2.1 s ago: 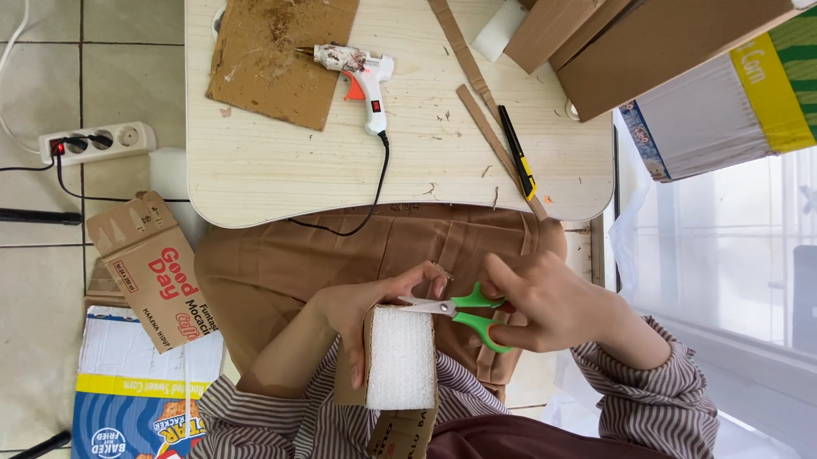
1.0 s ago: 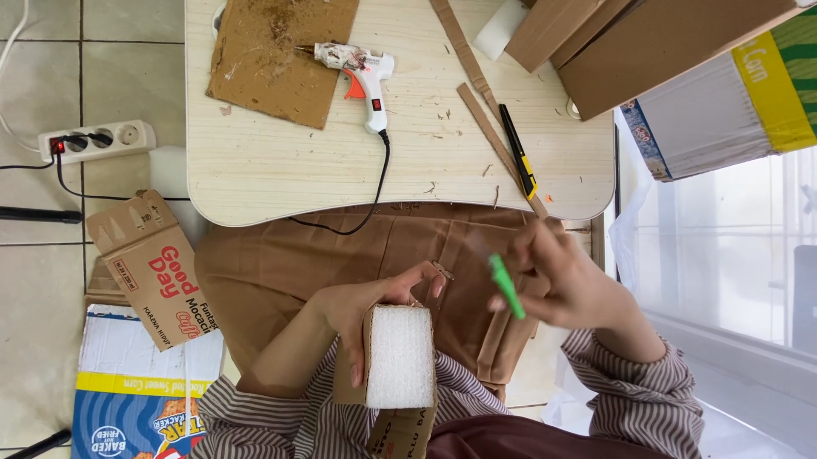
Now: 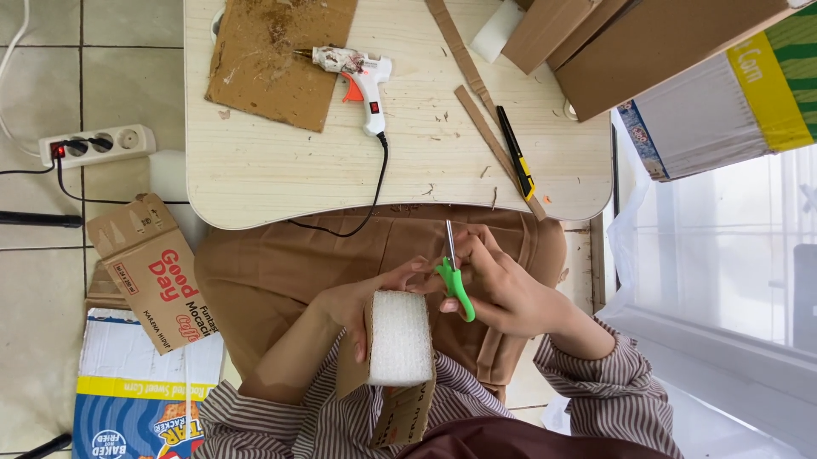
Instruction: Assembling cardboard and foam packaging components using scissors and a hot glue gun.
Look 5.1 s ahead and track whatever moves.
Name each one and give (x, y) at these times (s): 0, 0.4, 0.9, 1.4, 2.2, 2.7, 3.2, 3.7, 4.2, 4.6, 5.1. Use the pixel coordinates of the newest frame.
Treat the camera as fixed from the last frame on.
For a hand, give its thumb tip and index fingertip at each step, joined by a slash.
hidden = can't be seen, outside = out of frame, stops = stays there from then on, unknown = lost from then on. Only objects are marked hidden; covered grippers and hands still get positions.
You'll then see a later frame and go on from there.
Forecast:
green-handled scissors: (453, 273) (433, 249) (432, 244) (435, 233) (457, 223) (471, 245) (507, 238) (461, 249) (475, 281) (466, 291) (464, 293)
cardboard-wrapped white foam block: (396, 353) (394, 343) (391, 334) (397, 329) (400, 316) (402, 307) stops
left hand: (354, 377)/(429, 283) (367, 361)/(420, 272) (368, 341)/(421, 253) (376, 345)/(420, 257) (416, 316)/(391, 241) (426, 319)/(387, 244) (426, 318)/(382, 247) (425, 324)/(386, 250) (421, 330)/(385, 253) (425, 337)/(391, 256) (423, 338)/(387, 256)
right hand: (442, 308)/(450, 280) (426, 290)/(434, 256) (421, 276)/(431, 258) (419, 264)/(418, 218) (448, 253)/(440, 221) (459, 270)/(463, 260) (489, 263)/(493, 246) (444, 276)/(445, 254) (477, 324)/(497, 287) (483, 314)/(508, 304) (481, 315)/(503, 311)

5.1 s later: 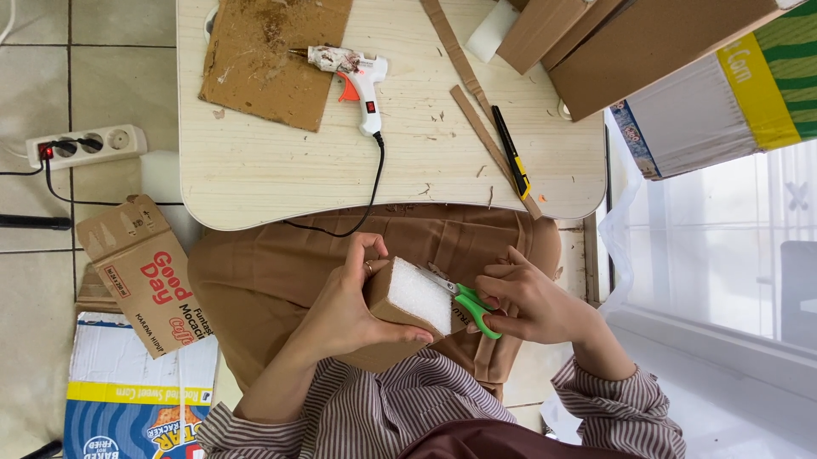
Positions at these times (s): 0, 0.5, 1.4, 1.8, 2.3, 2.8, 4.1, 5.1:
green-handled scissors: (461, 293) (461, 295) (454, 294) (454, 293) (468, 281) (542, 197) (502, 149) (502, 149)
cardboard-wrapped white foam block: (401, 310) (401, 311) (407, 316) (408, 315) (408, 312) (405, 309) (417, 276) (407, 268)
left hand: (421, 339)/(384, 257) (419, 341)/(383, 260) (424, 346)/(390, 264) (424, 350)/(391, 265) (421, 344)/(388, 261) (414, 340)/(386, 251) (429, 306)/(393, 245) (427, 305)/(393, 234)
right hand: (478, 315)/(501, 311) (477, 318)/(500, 311) (468, 311)/(491, 307) (465, 311)/(490, 306) (476, 308)/(497, 292) (538, 222)/(551, 213) (433, 250)/(422, 243) (437, 295)/(450, 248)

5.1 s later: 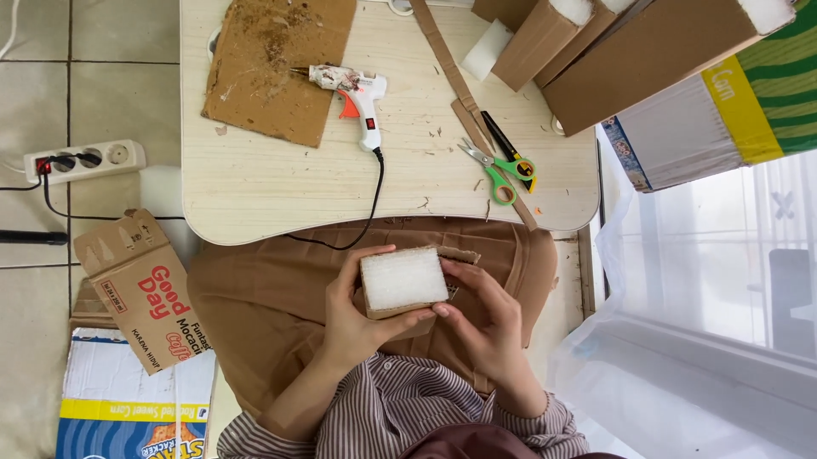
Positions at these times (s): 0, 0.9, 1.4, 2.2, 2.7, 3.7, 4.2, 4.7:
cardboard-wrapped white foam block: (403, 284) (404, 301) (402, 334) (393, 310) (393, 298) (319, 244) (288, 238) (275, 241)
white hot glue gun: (356, 92) (356, 92) (356, 92) (356, 92) (356, 92) (356, 92) (345, 85) (428, 90)
left hand: (424, 321)/(390, 252) (411, 340)/(406, 268) (397, 376)/(412, 301) (402, 331)/(404, 277) (423, 314)/(357, 263) (346, 264)/(293, 220) (330, 275)/(234, 194) (274, 241)/(249, 213)
right hand: (433, 311)/(446, 265) (423, 332)/(435, 281) (444, 365)/(475, 287) (422, 304)/(427, 306) (435, 314)/(446, 297) (377, 246)/(370, 209) (343, 133)/(376, 103) (408, 145)/(407, 94)

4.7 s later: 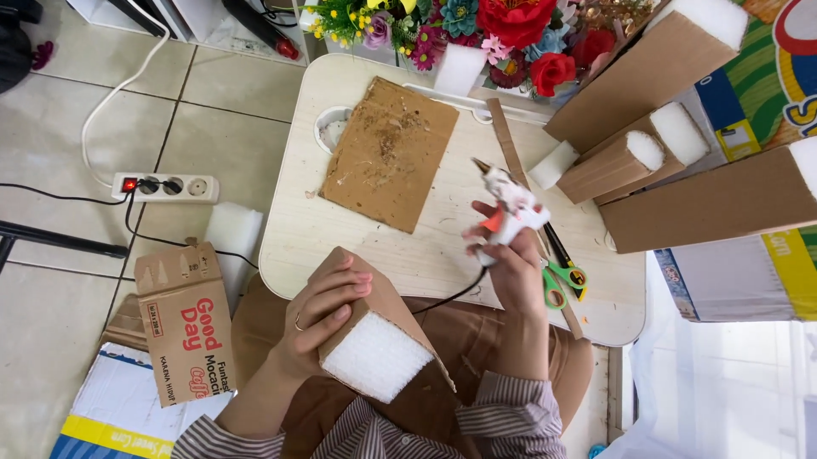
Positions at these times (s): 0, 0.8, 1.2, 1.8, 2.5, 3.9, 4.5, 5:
cardboard-wrapped white foam block: (370, 334) (376, 284) (380, 285) (379, 288) (380, 292) (374, 321) (399, 344) (402, 338)
white hot glue gun: (513, 208) (500, 346) (488, 335) (491, 331) (495, 327) (438, 188) stops
left hand: (365, 330)/(357, 306) (404, 315)/(337, 249) (410, 317)/(341, 252) (406, 321)/(339, 256) (404, 329)/(344, 260) (399, 380)/(351, 275) (419, 394)/(381, 290) (423, 382)/(386, 290)
right hand: (485, 250)/(491, 205) (491, 365)/(490, 334) (477, 354)/(484, 331) (482, 349)/(484, 328) (490, 350)/(490, 340) (474, 365)/(431, 298) (457, 400)/(457, 355) (458, 390)/(455, 350)

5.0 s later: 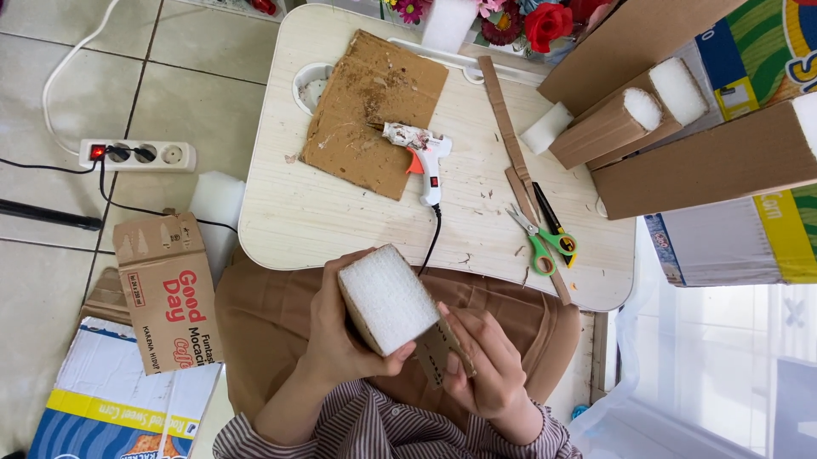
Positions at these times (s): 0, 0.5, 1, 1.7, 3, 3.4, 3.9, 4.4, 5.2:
cardboard-wrapped white foam block: (388, 303) (387, 291) (386, 290) (392, 287) (401, 276) stops
left hand: (411, 346)/(370, 255) (425, 322)/(353, 234) (421, 317)/(359, 236) (422, 328)/(349, 222) (430, 302)/(370, 218) (430, 303)/(369, 219) (429, 307)/(371, 219) (432, 308)/(373, 217) (433, 311)/(378, 220)
right hand: (445, 353)/(442, 314) (438, 347)/(438, 308) (435, 347)/(435, 310) (440, 343)/(442, 305) (444, 333)/(443, 298) (443, 336)/(444, 301) (442, 341)/(444, 305) stops

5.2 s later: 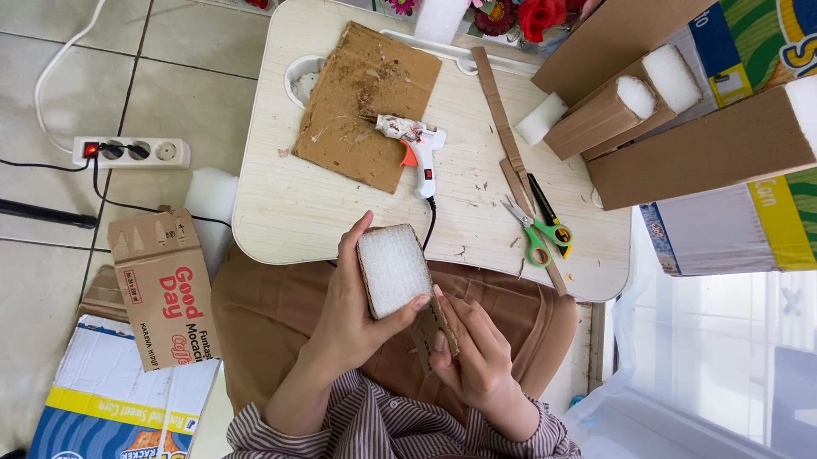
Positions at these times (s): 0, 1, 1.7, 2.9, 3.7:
cardboard-wrapped white foam block: (394, 273) (399, 275) (389, 323) (345, 292) (357, 288)
white hot glue gun: (416, 140) (416, 140) (416, 140) (411, 129) (471, 255)
left hand: (425, 303)/(369, 213) (392, 308)/(358, 212) (412, 336)/(384, 270) (345, 287)/(325, 240) (367, 280)/(338, 239)
right hand: (435, 336)/(437, 301) (453, 313)/(442, 278) (459, 297)/(446, 316) (398, 159)/(435, 148) (482, 277)/(476, 257)

